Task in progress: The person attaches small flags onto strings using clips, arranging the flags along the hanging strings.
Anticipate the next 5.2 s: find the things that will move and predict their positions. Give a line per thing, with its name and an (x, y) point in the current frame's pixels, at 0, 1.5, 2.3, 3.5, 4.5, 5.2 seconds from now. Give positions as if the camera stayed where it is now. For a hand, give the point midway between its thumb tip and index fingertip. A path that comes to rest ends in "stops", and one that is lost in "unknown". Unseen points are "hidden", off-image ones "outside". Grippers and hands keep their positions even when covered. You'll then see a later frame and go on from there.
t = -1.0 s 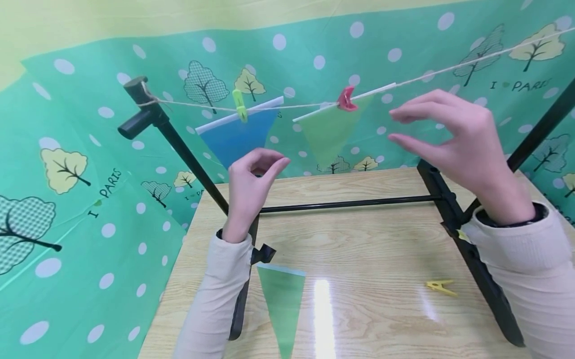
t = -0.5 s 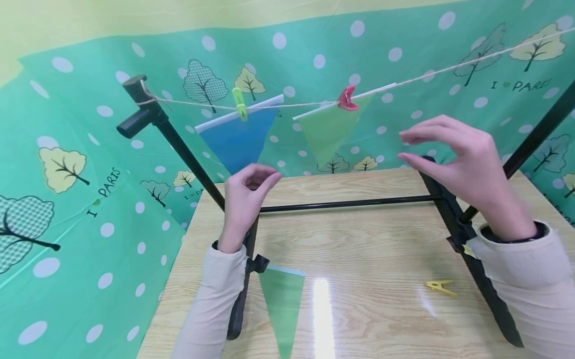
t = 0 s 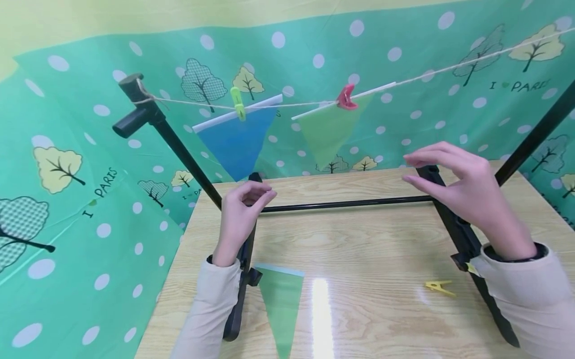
left hand: (271, 192) (271, 235) (281, 256) (279, 272) stops
right hand: (407, 172) (418, 222) (420, 245) (428, 288) (436, 293) (434, 291)

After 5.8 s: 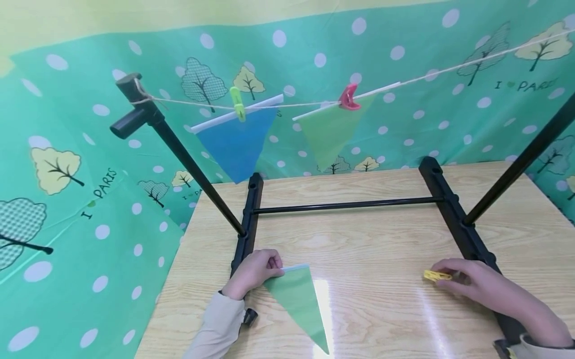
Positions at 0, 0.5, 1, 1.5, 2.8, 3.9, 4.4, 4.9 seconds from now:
green triangular flag: (297, 297) (300, 294) (301, 291) (304, 285) (328, 257) (346, 240) (355, 232) (365, 227)
yellow clothespin: (437, 276) (439, 268) (443, 270) (446, 258) (444, 225) (451, 192) (449, 183) (449, 175)
left hand: (277, 273) (281, 267) (285, 261) (288, 257) (307, 237) (325, 223) (334, 216) (343, 209)
right hand: (432, 282) (433, 270) (438, 272) (439, 251) (444, 230) (456, 195) (456, 184) (455, 172)

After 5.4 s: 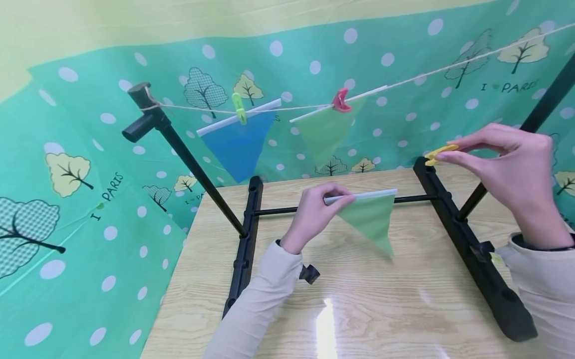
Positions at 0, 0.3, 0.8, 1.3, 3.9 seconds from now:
green triangular flag: (372, 214) (379, 205) (392, 193) (402, 183) (460, 121)
yellow clothespin: (439, 155) (441, 146) (446, 132) (448, 115) (462, 65)
left hand: (352, 198) (359, 190) (371, 177) (382, 164) (430, 98)
right hand: (450, 151) (454, 140) (462, 120) (465, 102) (488, 50)

